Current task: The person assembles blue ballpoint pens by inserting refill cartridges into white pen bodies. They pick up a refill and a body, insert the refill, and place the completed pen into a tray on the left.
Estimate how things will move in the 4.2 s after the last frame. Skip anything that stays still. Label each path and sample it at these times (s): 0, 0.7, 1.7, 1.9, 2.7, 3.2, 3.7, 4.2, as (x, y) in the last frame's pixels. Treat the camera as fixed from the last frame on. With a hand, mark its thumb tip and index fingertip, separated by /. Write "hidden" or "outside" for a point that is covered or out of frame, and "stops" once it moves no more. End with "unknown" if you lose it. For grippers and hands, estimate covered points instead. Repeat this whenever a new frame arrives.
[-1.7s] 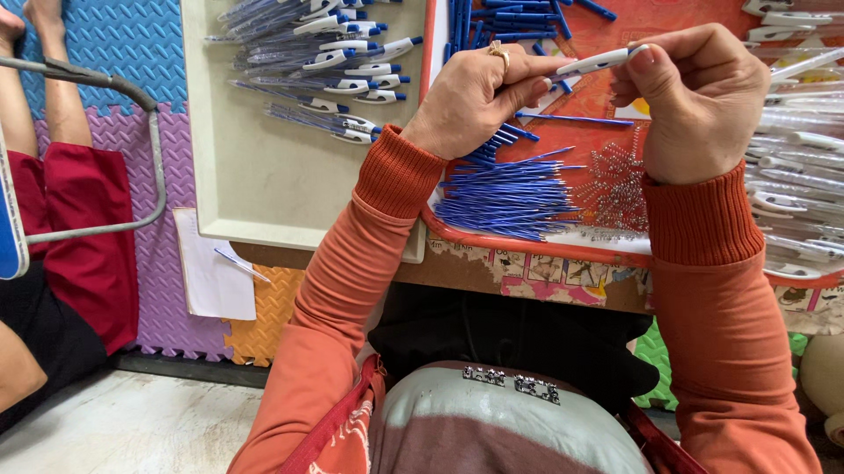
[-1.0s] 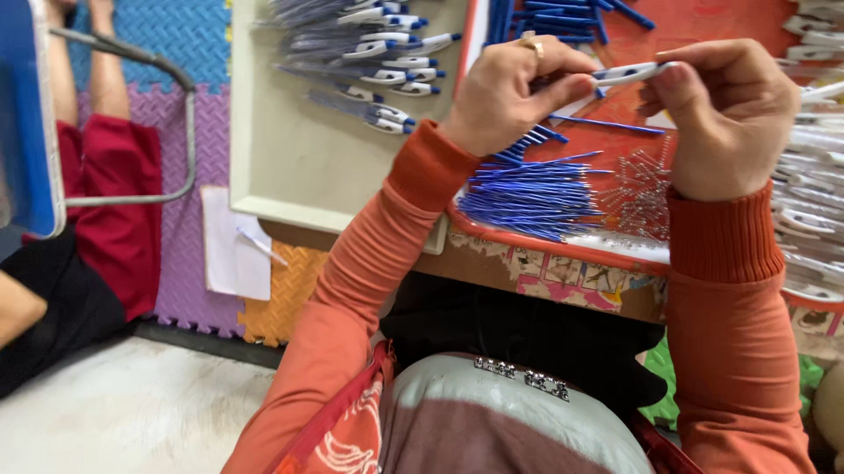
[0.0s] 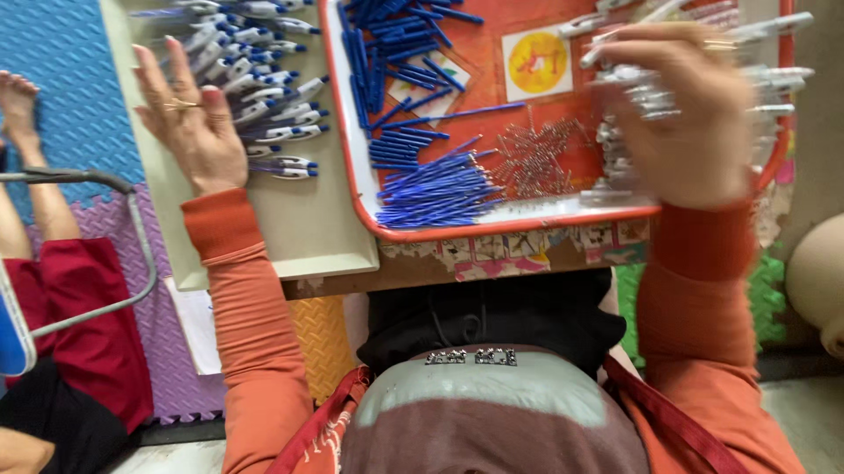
white and clear pen body: hidden hidden (664, 175) (650, 170) (530, 105) (439, 56) (443, 61) (454, 74)
pile of white pen bodies: (686, 92) (667, 95) (671, 76) stops
left hand: (214, 92)/(174, 45) (211, 97)/(197, 54) (246, 104)/(252, 56) (396, 108)/(415, 64) (381, 52)/(387, 63) (418, 77)/(432, 48) (424, 80)/(437, 53) (434, 87)/(444, 66)
right hand: (604, 76)/(606, 52) (631, 188)/(654, 68) (684, 175)/(700, 168) (701, 163)/(707, 171) (532, 101)/(556, 96) (536, 106)/(542, 103) (525, 116)/(528, 113) (496, 53)/(501, 52)

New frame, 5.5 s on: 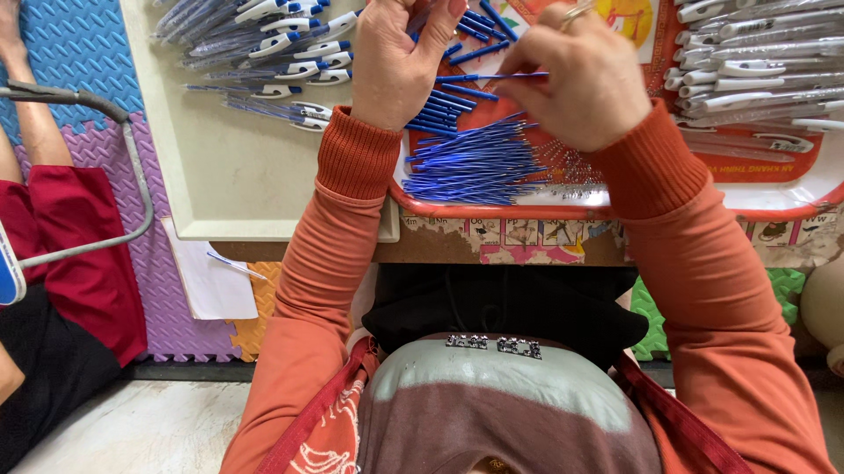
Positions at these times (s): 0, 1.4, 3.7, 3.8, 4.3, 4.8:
thin blue ink refill: (494, 76) (557, 41) (561, 55) (559, 54) (562, 47) (556, 52)
left hand: (460, 14)/outside (469, 17)/(460, 20) (471, 18)/outside (471, 19)/(464, 2) (470, 19)/(460, 18) (467, 15)/outside
right hand: (497, 83)/(514, 74) (587, 42)/(590, 41) (589, 51)/(598, 47) (592, 53)/(597, 49) (603, 38)/(607, 29) (603, 52)/(586, 15)

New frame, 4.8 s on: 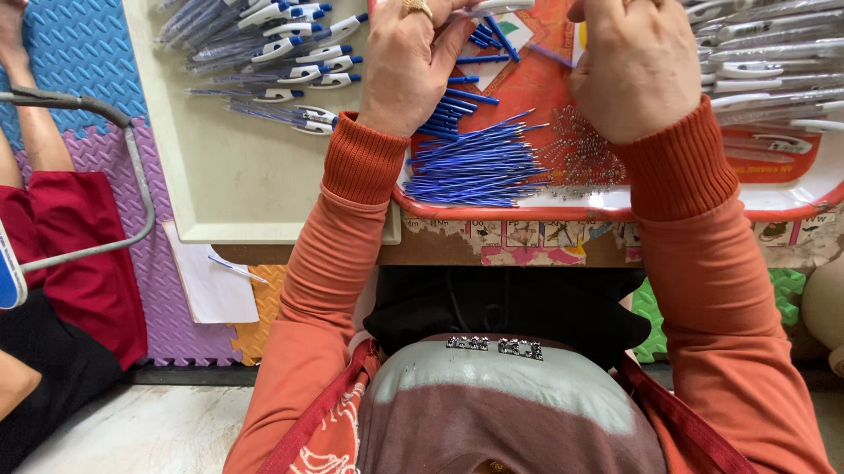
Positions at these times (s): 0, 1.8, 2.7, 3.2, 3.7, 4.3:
white and clear pen body: (491, 7) hidden (489, 14) (508, 17) (512, 21) (522, 25)
left hand: (466, 21)/(465, 6) (479, 30)/(483, 7) (480, 31)/(486, 15) (485, 37)/(493, 15) (492, 42)/(501, 16) (500, 52)/(508, 20)

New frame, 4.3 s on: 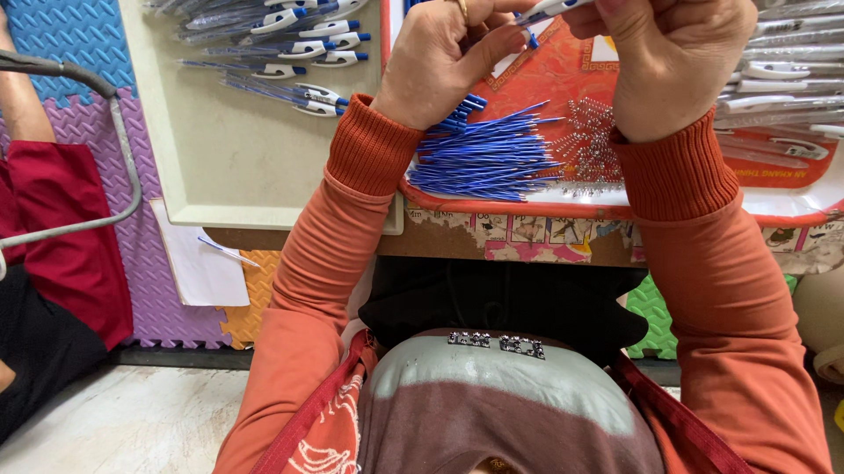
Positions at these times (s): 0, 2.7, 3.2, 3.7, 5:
left hand: (521, 37)/(531, 2) (521, 20)/outside outside (501, 22)/outside (513, 36)/(530, 5)
right hand: outside/(593, 3) (593, 16)/(606, 19) (568, 89)/(589, 81) (586, 101)/(607, 86) (590, 12)/(618, 18)

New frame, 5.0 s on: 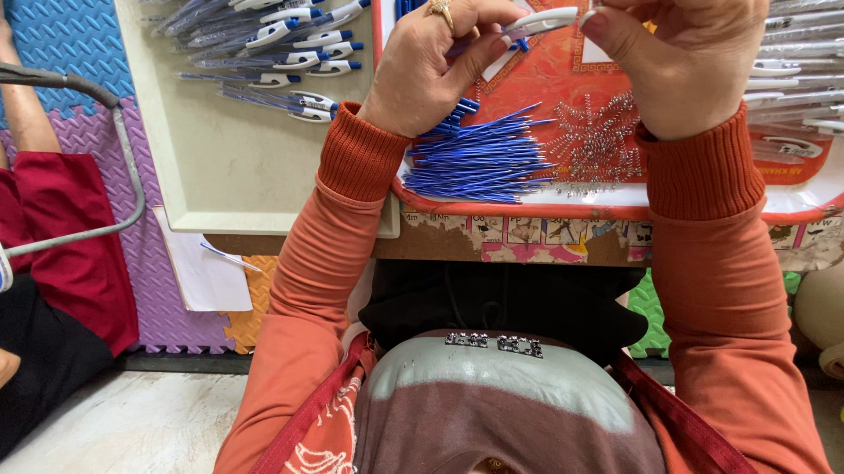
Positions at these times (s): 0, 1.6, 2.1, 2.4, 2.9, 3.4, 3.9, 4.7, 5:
thin blue ink refill: hidden hidden hidden hidden (600, 8) (580, 7) hidden hidden hidden
right hand: (580, 14)/(608, 19) (486, 158)/(497, 145) (479, 162)/(490, 150) (500, 128)/(497, 132) outside outside (534, 44)/outside outside (573, 6)/(595, 6)

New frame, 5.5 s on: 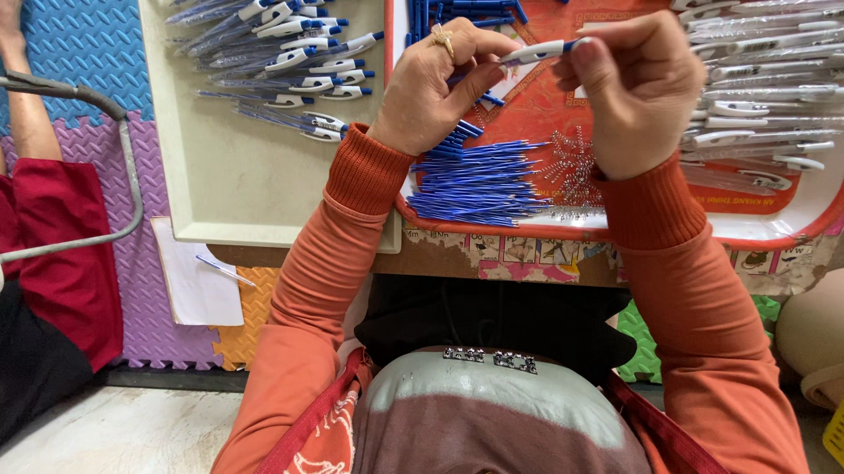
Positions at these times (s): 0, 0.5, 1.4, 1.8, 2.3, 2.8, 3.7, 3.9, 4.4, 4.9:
white and clear pen body: (527, 55) (523, 58) (524, 63) (528, 64) (528, 66) (530, 75) (529, 67) (532, 66) hidden hidden
left hand: (501, 67)/(514, 49) (500, 69)/(514, 56) (499, 74)/(513, 54) (503, 74)/(517, 53) (503, 78)/(519, 57) (506, 85)/(521, 66) (504, 74)/(517, 68) (506, 80)/(525, 65) outside (252, 26)/outside
right hand: (585, 34)/(596, 44) (561, 48)/(568, 52) (565, 49)/(571, 56) (571, 51)/(577, 48) (560, 67)/(569, 63) (562, 78)/(573, 72) (574, 55)/(577, 48) (573, 51)/(582, 46) (595, 360)/(501, 364) (671, 428)/(615, 424)

